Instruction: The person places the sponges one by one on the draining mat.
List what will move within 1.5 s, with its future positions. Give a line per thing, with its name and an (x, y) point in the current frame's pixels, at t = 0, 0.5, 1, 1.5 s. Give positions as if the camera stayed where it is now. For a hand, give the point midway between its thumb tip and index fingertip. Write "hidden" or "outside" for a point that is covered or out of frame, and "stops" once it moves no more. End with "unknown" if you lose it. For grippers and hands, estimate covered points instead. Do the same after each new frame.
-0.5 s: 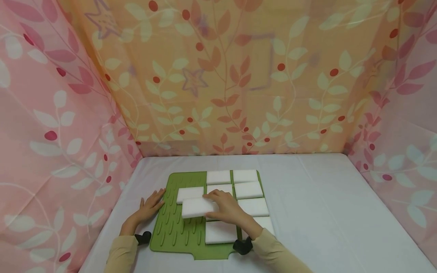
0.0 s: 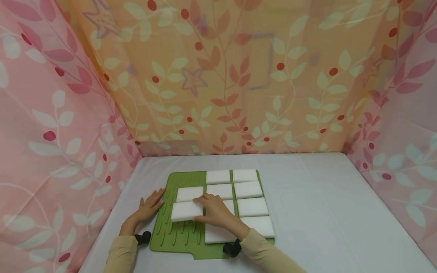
right hand: (191, 211) (187, 216) (187, 218) (202, 206)

